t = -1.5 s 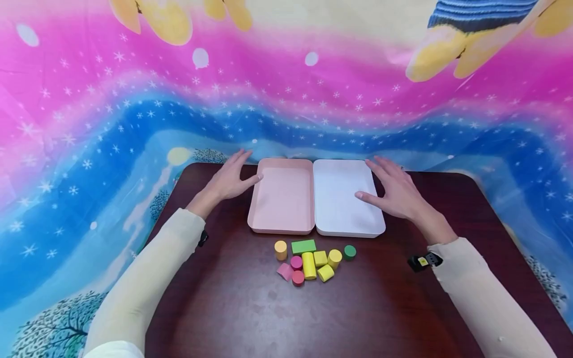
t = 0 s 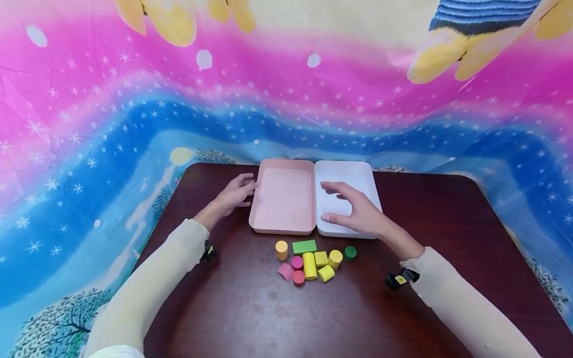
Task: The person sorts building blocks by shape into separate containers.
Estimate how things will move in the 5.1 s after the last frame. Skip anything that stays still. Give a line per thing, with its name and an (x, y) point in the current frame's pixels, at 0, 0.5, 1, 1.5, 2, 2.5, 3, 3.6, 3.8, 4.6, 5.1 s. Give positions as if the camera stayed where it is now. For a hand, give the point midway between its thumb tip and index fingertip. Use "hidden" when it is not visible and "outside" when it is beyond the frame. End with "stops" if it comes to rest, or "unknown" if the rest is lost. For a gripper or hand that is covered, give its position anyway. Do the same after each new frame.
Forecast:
right hand: (325, 201) (312, 211) (299, 223) (286, 235) (280, 242) (281, 246) (281, 248) stops

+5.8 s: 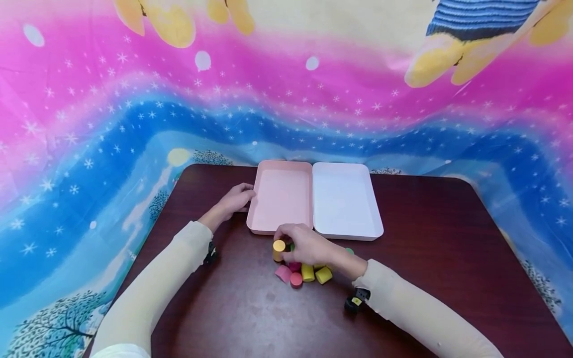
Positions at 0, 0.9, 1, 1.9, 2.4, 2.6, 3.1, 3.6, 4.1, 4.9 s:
orange-yellow cylinder block: (278, 250) (285, 230) (286, 228) (297, 210) (302, 203) (303, 202) (303, 207) (303, 212) (303, 217) (302, 221)
right hand: (280, 252) (285, 231) (286, 228) (299, 208) (305, 201) (305, 200) (305, 204) (305, 209) (305, 215) (304, 218)

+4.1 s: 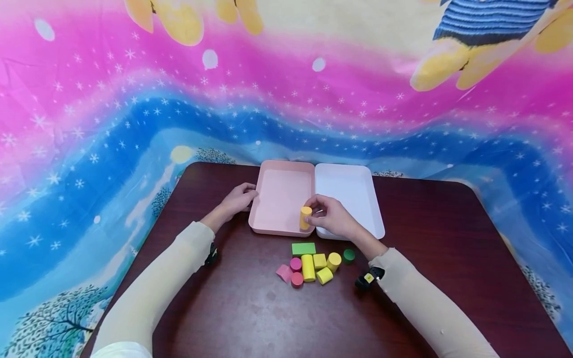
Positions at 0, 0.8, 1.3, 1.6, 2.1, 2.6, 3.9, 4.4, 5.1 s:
right hand: (308, 215) (307, 219) (306, 217) (307, 216) (315, 218) (328, 225) (351, 253) (351, 258) (351, 259)

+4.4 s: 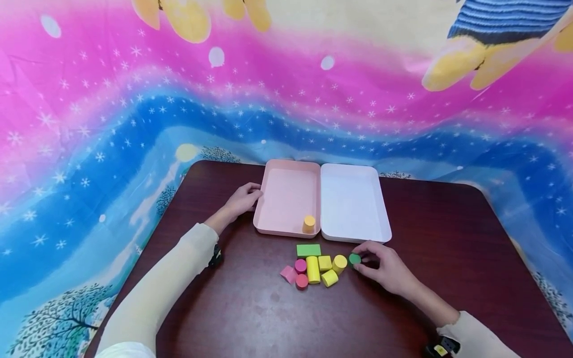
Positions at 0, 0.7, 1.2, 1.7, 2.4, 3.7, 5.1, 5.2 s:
short green cylinder block: (355, 261) (354, 260) (354, 259) (354, 259) (354, 261) (345, 230) (320, 201) (320, 201)
right hand: (357, 261) (357, 262) (356, 261) (356, 261) (356, 263) (347, 230) (323, 201) (322, 199)

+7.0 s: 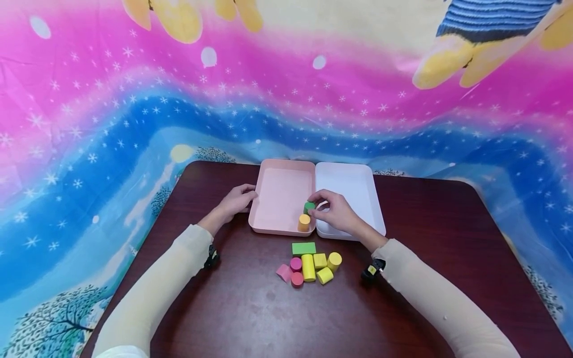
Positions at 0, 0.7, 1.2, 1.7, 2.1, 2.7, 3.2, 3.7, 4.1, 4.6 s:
right hand: (312, 207) (312, 207) (306, 214) (302, 222) (301, 227) (305, 236) (303, 243) (302, 247) (306, 248) (308, 250)

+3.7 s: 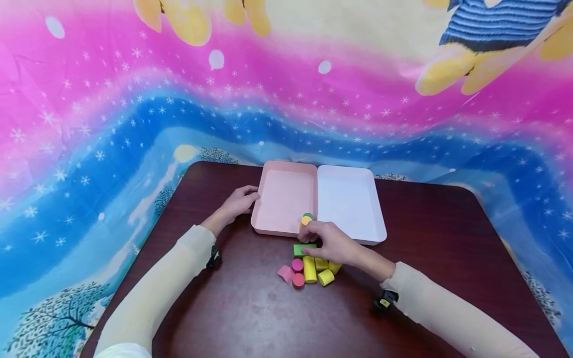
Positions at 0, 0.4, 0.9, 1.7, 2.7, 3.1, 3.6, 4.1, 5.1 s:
green rectangular block: (305, 251) (305, 251) (306, 250) (306, 250) (306, 247) (305, 244) (306, 231) (309, 217) (306, 202)
right hand: (304, 248) (308, 249) (310, 251) (309, 251) (309, 249) (309, 245) (311, 231) (315, 216) (312, 200)

